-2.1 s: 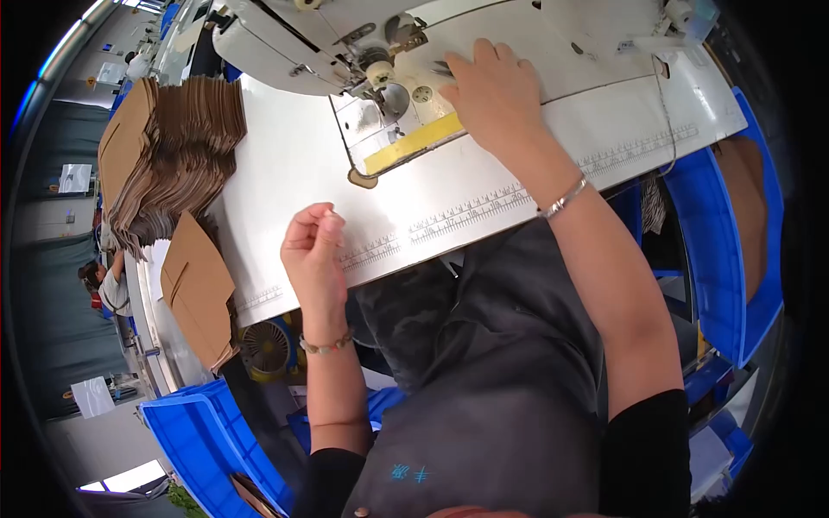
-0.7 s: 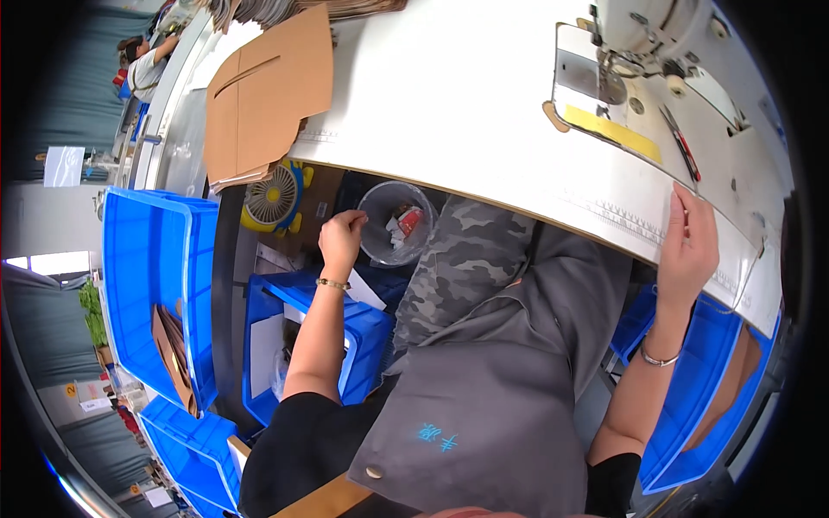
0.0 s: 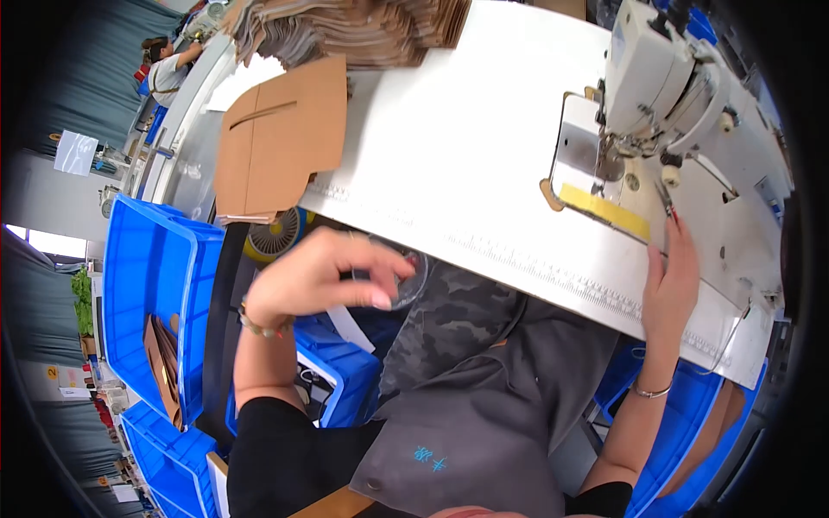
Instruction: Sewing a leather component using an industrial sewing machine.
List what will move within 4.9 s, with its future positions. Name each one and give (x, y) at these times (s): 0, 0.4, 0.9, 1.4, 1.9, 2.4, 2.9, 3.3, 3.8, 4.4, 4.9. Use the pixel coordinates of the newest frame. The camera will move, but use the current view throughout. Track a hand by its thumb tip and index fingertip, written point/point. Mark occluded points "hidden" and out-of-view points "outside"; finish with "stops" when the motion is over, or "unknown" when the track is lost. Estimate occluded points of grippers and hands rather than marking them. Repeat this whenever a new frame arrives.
red and black thread snips: (668, 203) (668, 203) (677, 240) (617, 295) (591, 236) (674, 268) (682, 255) hidden hidden hidden (752, 306)
brown slotted leather panel: hidden outside outside outside (517, 134) (578, 181) (581, 166) (573, 150) (580, 155) stops
left hand: (385, 301)/(399, 275) outside outside (444, 112)/(442, 106) (493, 229)/(504, 195) (547, 224)/(564, 173) (575, 241)/(588, 183) (583, 238)/(594, 176) stops
right hand: (661, 244)/(674, 219) (663, 251)/(670, 228) (674, 251)/(683, 229) (616, 265)/(626, 262) (609, 226)/(597, 197) (684, 261)/(673, 229) (693, 257)/(682, 213) unknown

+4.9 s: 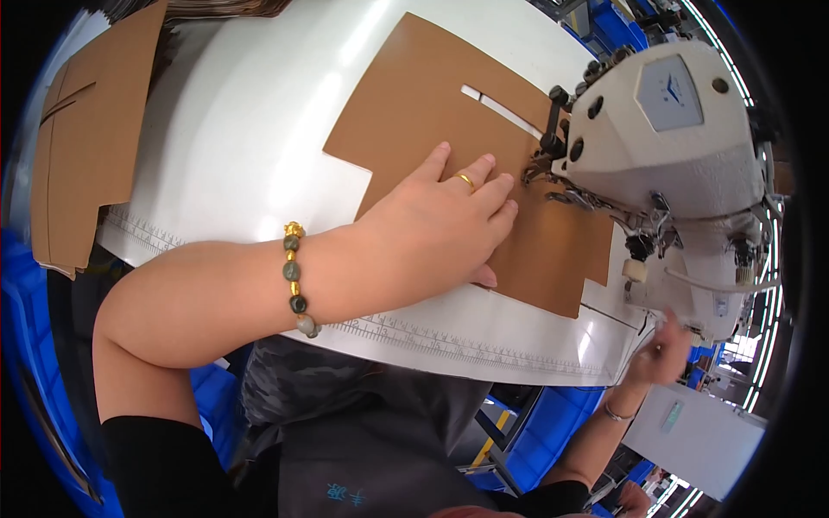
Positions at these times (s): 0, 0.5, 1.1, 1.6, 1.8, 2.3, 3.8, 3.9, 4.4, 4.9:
red and black thread snips: (658, 348) (534, 210) (520, 258) (504, 288) (499, 286) (503, 294) hidden hidden hidden hidden
left hand: (479, 275)/(505, 202) (483, 270)/(505, 199) (481, 208)/(510, 195) (466, 163)/(478, 155) (478, 191)/(494, 175) (483, 247)/(504, 182) (483, 270)/(506, 187) (482, 269)/(508, 186) unknown
right hand: (666, 319)/(674, 308) (553, 199)/(538, 178) (516, 239)/(511, 209) (509, 257)/(507, 226) (505, 257)/(503, 231) (512, 266)/(507, 235) (733, 333)/(730, 327) (733, 332)/(727, 328) (730, 333)/(732, 328) (723, 338)/(728, 333)

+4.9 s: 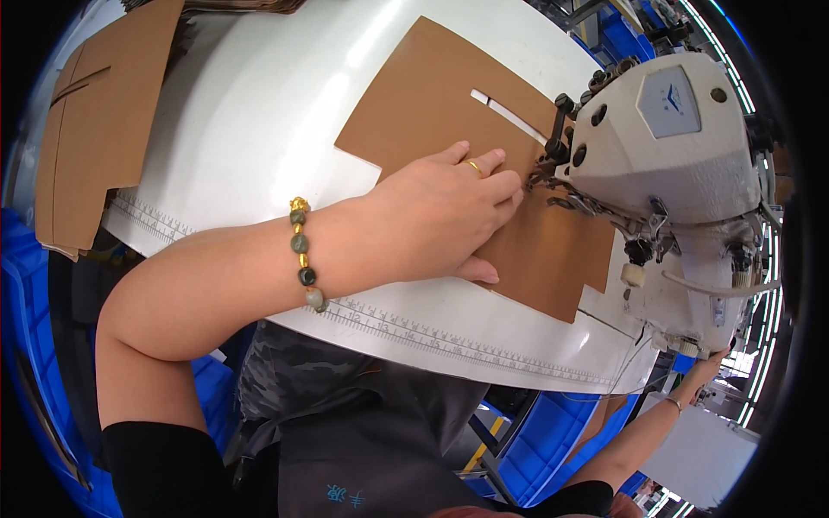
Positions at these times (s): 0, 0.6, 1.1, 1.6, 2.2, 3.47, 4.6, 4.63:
red and black thread snips: hidden hidden (530, 259) (495, 272) (497, 263) (508, 258) (497, 298) (489, 295)
brown slotted leather panel: hidden (489, 174) (495, 175) (493, 176) (496, 169) (495, 163) (350, 247) (347, 250)
right hand: (719, 350)/(724, 345) (713, 376)/(713, 367) (545, 248)/(548, 197) (509, 262)/(501, 218) (508, 260)/(498, 210) (509, 258)/(509, 213) (492, 307)/(494, 282) (482, 309)/(485, 282)

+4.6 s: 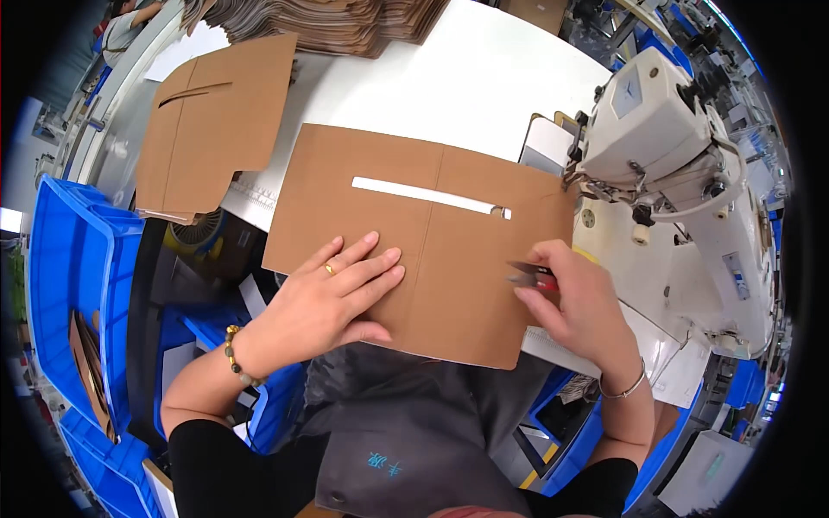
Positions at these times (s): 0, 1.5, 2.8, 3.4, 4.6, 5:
red and black thread snips: (536, 276) (583, 264) (551, 287) (552, 283) (536, 289) (531, 287)
brown slotted leather panel: (425, 240) (429, 235) (202, 123) (221, 122) (199, 115) (199, 115)
left hand: (386, 332)/(402, 264) (266, 270)/(266, 264) (111, 134)/(115, 131) (147, 150)/(149, 155) outside outside
right hand: (532, 289)/(533, 263) (577, 271)/(580, 260) (535, 284)/(556, 252) (535, 280)/(554, 253) (522, 283)/(546, 254) (520, 290)/(544, 252)

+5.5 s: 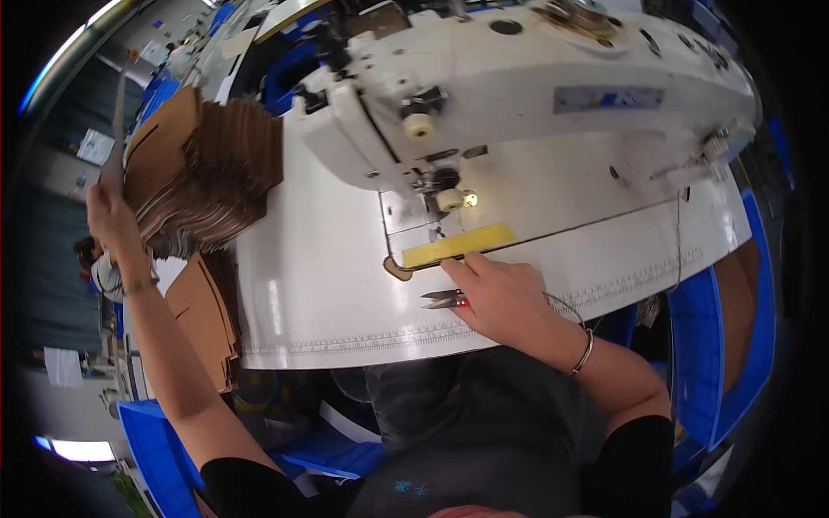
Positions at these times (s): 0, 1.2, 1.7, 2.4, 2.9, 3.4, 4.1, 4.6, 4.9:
red and black thread snips: (448, 299) (503, 257) (569, 218) (466, 222) (475, 244) (479, 255) hidden hidden hidden
brown slotted leather panel: (115, 142) (394, 245) (429, 211) (423, 209) (410, 210) (405, 210) (397, 214) stops
left hand: (109, 174)/(111, 183) (384, 311)/(371, 260) (435, 272)/(422, 216) (437, 260)/(424, 218) (426, 226)/(430, 209) (398, 217)/(398, 204) (450, 264)/(430, 209) stops
right hand: (456, 305)/(452, 265) (521, 247)/(516, 238) (583, 206)/(560, 189) (467, 201)/(466, 199) (475, 229)/(455, 223) (497, 238)/(456, 215) (585, 182)/(590, 176) unknown

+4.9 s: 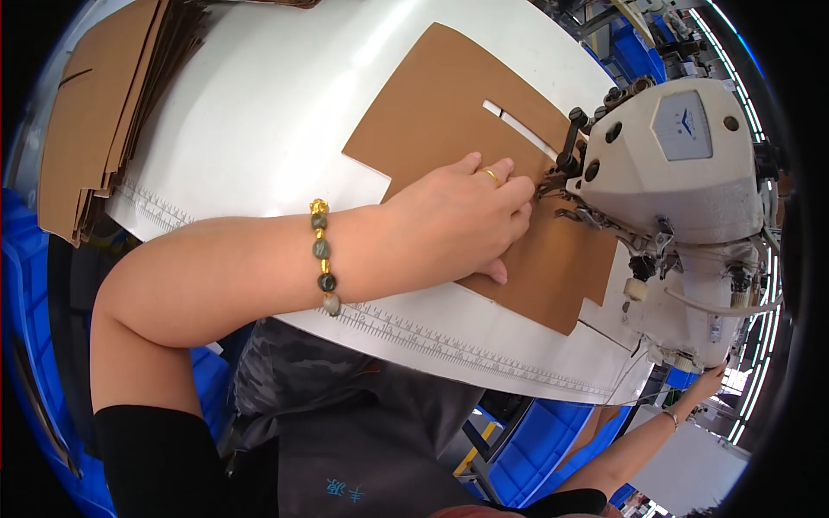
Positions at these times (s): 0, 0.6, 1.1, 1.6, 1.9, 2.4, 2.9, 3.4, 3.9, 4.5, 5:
red and black thread snips: hidden hidden hidden (519, 259) (499, 278) (501, 274) (506, 274) (509, 275) (530, 264) (552, 299) (419, 261)
brown slotted leather panel: (492, 177) (492, 177) (498, 181) (511, 191) (510, 190) (512, 186) (510, 181) (510, 179) (511, 178) (455, 179) (338, 247)
left hand: (492, 270)/(522, 205) (491, 270)/(520, 204) (486, 266)/(523, 207) (482, 269)/(516, 202) (485, 271)/(511, 202) (487, 265)/(511, 196) (486, 259)/(521, 194) (488, 259)/(520, 193) (490, 253)/(518, 186) (422, 263)/(444, 184) (303, 270)/(303, 239)
right hand: (724, 361)/(719, 363) (715, 367)/(713, 370) (697, 382)/(695, 377) (545, 251)/(540, 210) (517, 271)/(507, 225) (518, 270)/(507, 219) (521, 270)/(508, 216) (527, 270)/(512, 217) (537, 263)/(531, 224) (541, 268)/(542, 258) (418, 278)/(435, 252)

